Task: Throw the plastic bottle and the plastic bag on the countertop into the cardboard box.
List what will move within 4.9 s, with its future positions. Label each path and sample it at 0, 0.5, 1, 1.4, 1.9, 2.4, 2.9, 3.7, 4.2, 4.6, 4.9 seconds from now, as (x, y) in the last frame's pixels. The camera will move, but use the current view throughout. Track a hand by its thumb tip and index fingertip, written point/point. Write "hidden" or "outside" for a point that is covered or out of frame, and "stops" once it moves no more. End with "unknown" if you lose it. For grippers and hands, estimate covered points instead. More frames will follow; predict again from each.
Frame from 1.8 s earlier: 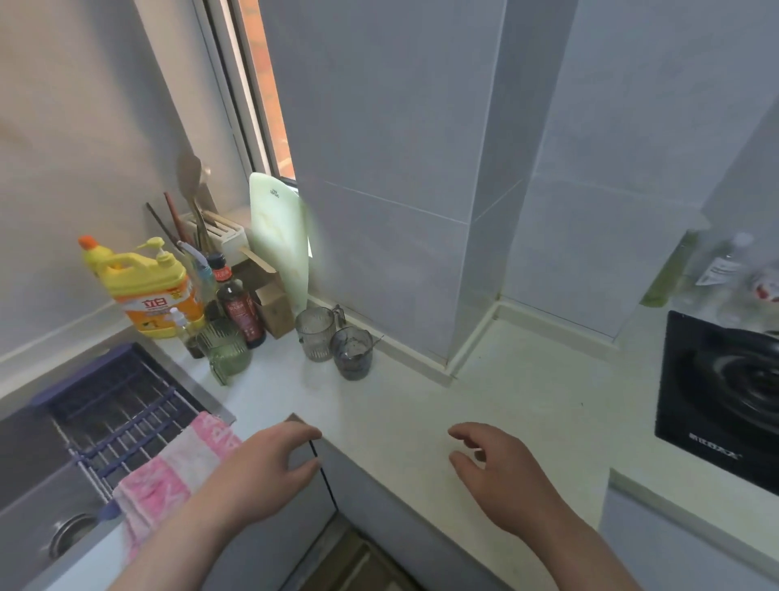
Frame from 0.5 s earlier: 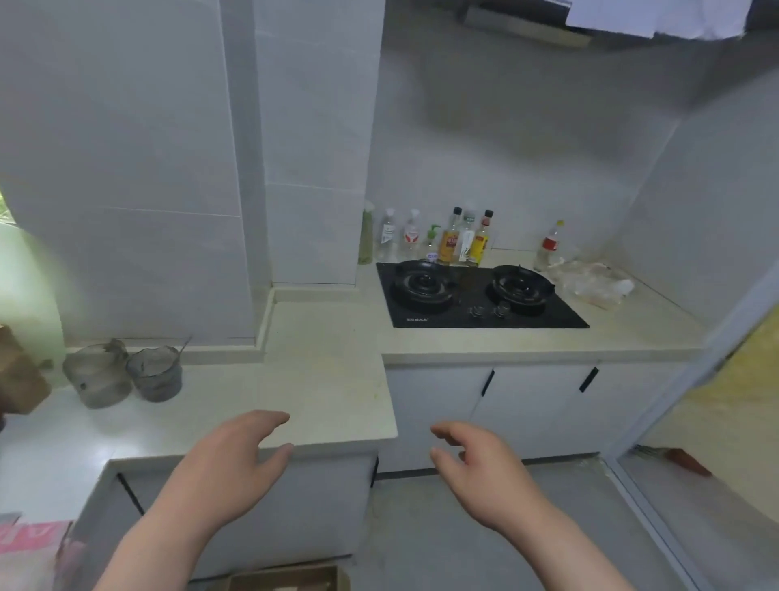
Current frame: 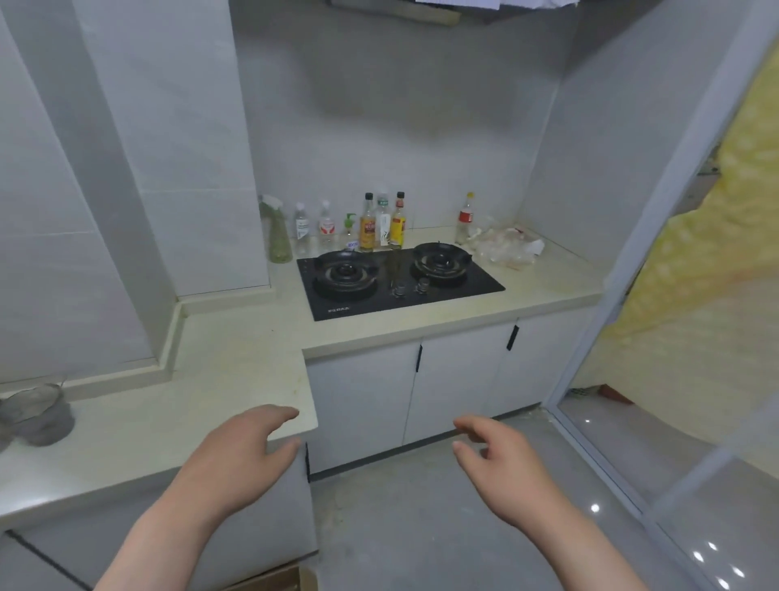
left hand: (297, 429)/(299, 397) (452, 418)/(445, 387) (499, 349)/(494, 330) (497, 306)/(494, 295) (502, 283)/(499, 276) (530, 252)/(524, 245) (530, 239)/(525, 235) (505, 230)/(500, 227) (488, 218)/(472, 213) (478, 217)/(452, 215) (476, 216)/(461, 216)
right hand: (455, 442)/(451, 419) (615, 456)/(603, 429) (621, 382)/(612, 367) (606, 329)/(600, 320) (587, 300)/(583, 293) (594, 263)/(588, 259) (583, 248)/(577, 244) (542, 232)/(535, 225) (514, 238)/(503, 224) (505, 247)/(496, 235) (505, 242)/(499, 241)

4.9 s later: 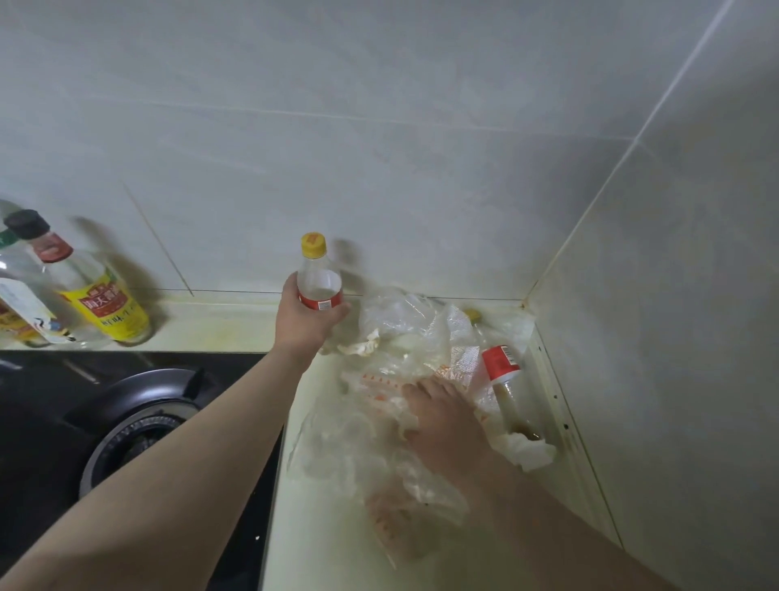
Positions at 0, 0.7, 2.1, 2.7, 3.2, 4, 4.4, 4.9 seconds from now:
plastic bottle with red label and yellow cap: (319, 286) (232, 346) hidden hidden hidden hidden hidden hidden
large clear plastic bag: (371, 439) (357, 437) outside hidden hidden hidden hidden hidden
left hand: (348, 307)/(319, 286) (273, 383)/(248, 353) outside unknown
right hand: (402, 426)/(405, 397) (421, 413)/(445, 429) outside unknown

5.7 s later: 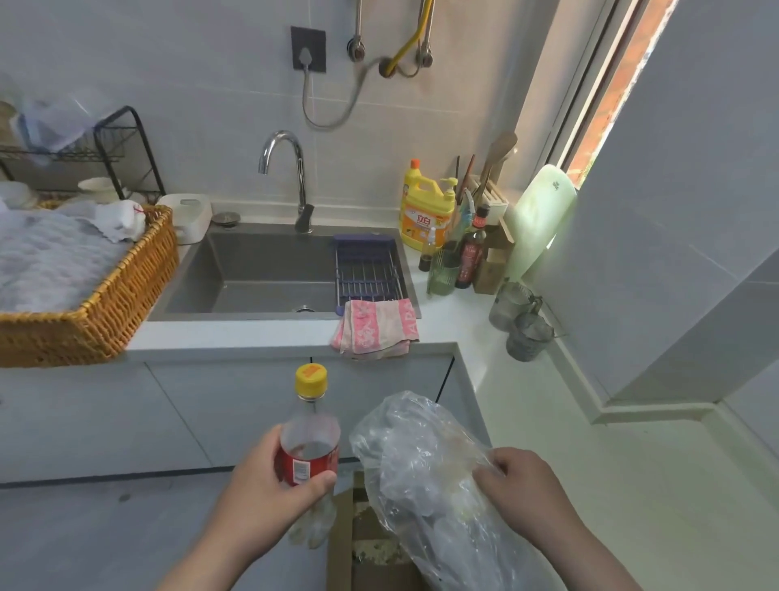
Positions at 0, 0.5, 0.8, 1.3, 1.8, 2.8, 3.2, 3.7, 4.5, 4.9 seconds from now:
plastic bottle with red label and yellow cap: (309, 453) (343, 445) (344, 457) (359, 494) (371, 531) (364, 521) (361, 531) (361, 531) hidden hidden
large clear plastic bag: (432, 487) (409, 487) (405, 499) (395, 514) (394, 544) (384, 524) (387, 528) (387, 528) hidden hidden
left hand: (333, 480)/(315, 439) (361, 464)/(344, 438) (359, 470)/(346, 455) (370, 505)/(360, 492) (384, 533)/(374, 534) (381, 528)/(368, 533) (368, 497)/(368, 492) (354, 440)/(358, 426) (488, 488)/(506, 441) outside
right hand: (484, 469)/(502, 486) (443, 470)/(456, 474) (430, 495)/(441, 494) (414, 520)/(414, 527) (406, 541)/(404, 545) (394, 525)/(396, 511) (394, 482)/(390, 477) (402, 435)/(403, 423) (635, 579)/(634, 542) outside

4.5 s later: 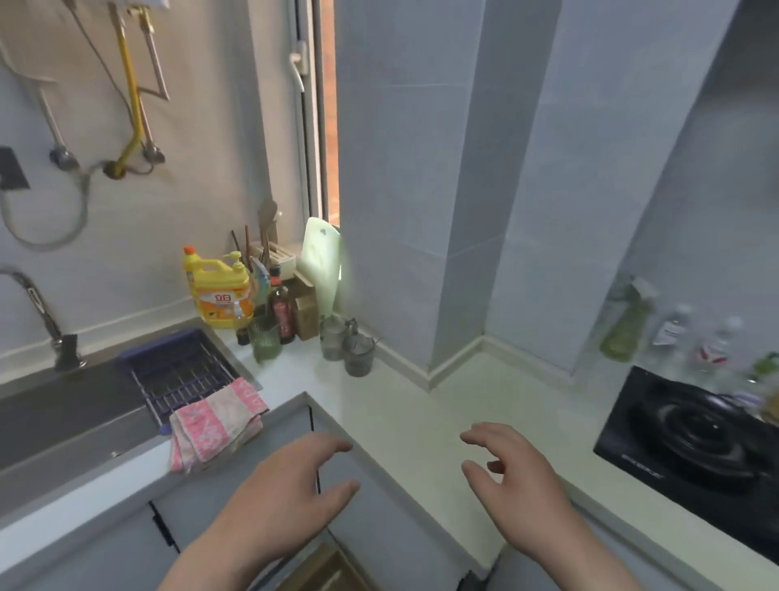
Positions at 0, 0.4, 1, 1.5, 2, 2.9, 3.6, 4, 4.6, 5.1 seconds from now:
left hand: (359, 474)/(358, 433) (592, 588)/(577, 519) outside outside outside unknown
right hand: (464, 463)/(452, 441) outside/(728, 573) outside unknown

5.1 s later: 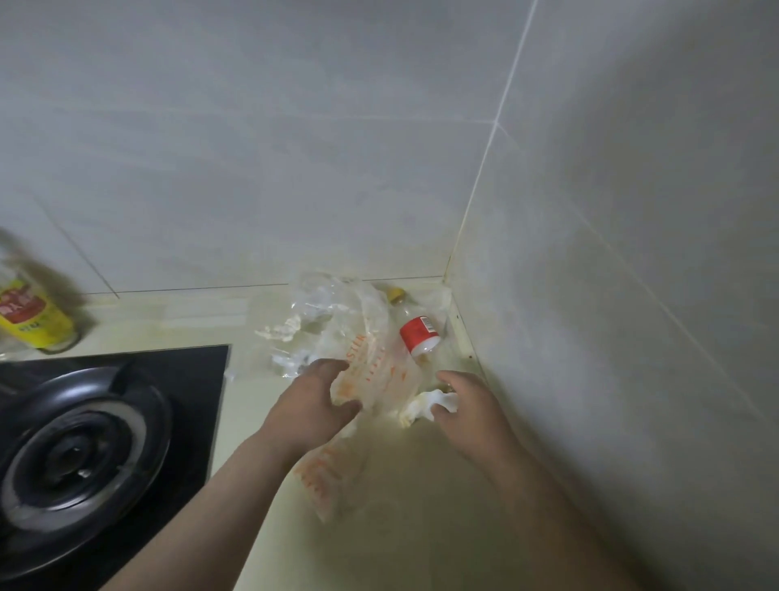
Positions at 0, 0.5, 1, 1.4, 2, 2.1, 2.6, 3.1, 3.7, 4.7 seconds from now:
red-label plastic bottle with crumpled tissue: (420, 336) (420, 336) (419, 335) (420, 336) (424, 330) (420, 331) (373, 332) (265, 314) (28, 427) hidden
plastic bag with orange print: (359, 353) (359, 353) (362, 357) (359, 371) (339, 385) (332, 387) (260, 398) (127, 432) outside hidden
left hand: (362, 399)/(347, 358) (391, 386)/(336, 322) (377, 374)/(362, 347) (359, 366)/(353, 347) (312, 359)/(304, 378) (305, 359)/(298, 382) (207, 369)/(190, 395) (21, 421)/(29, 436) outside unknown
right hand: (435, 407)/(435, 375) (423, 407)/(435, 380) (424, 397)/(445, 380) (422, 389)/(439, 381) (432, 399)/(445, 382) (430, 406)/(443, 388) (386, 423)/(421, 362) (273, 417)/(316, 344) (100, 569)/(95, 535) unknown

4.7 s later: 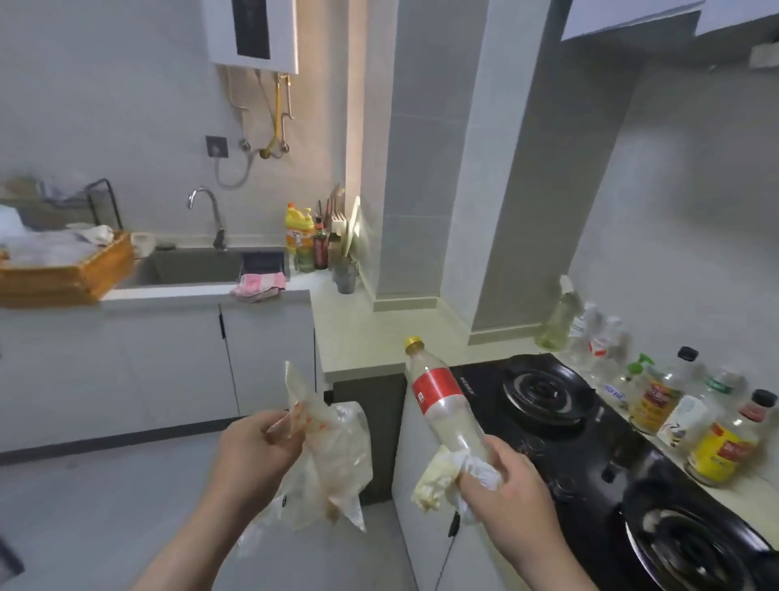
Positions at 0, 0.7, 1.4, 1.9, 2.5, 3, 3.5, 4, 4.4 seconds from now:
red-label plastic bottle with crumpled tissue: (442, 400) (239, 356) (235, 298) (221, 283) (208, 264) (237, 270) (252, 258) (259, 270) (259, 300)
plastic bag with orange print: (324, 457) (119, 427) (157, 334) (140, 304) (128, 269) (172, 269) (208, 255) (221, 266) (228, 297)
left hand: (308, 406)/(299, 439) (100, 396)/(88, 424) (131, 317)/(122, 336) (124, 291)/(112, 306) (122, 260)/(113, 264) (166, 260)/(151, 266) (202, 251)/(202, 249) (215, 261)/(210, 262) (223, 292)/(217, 293)
right hand: (453, 468)/(469, 447) (250, 409)/(262, 400) (247, 325)/(268, 308) (231, 309)/(253, 294) (209, 288)/(234, 276) (235, 290)/(259, 281) (255, 277)/(258, 275) (261, 287)/(264, 286) (255, 317)/(259, 313)

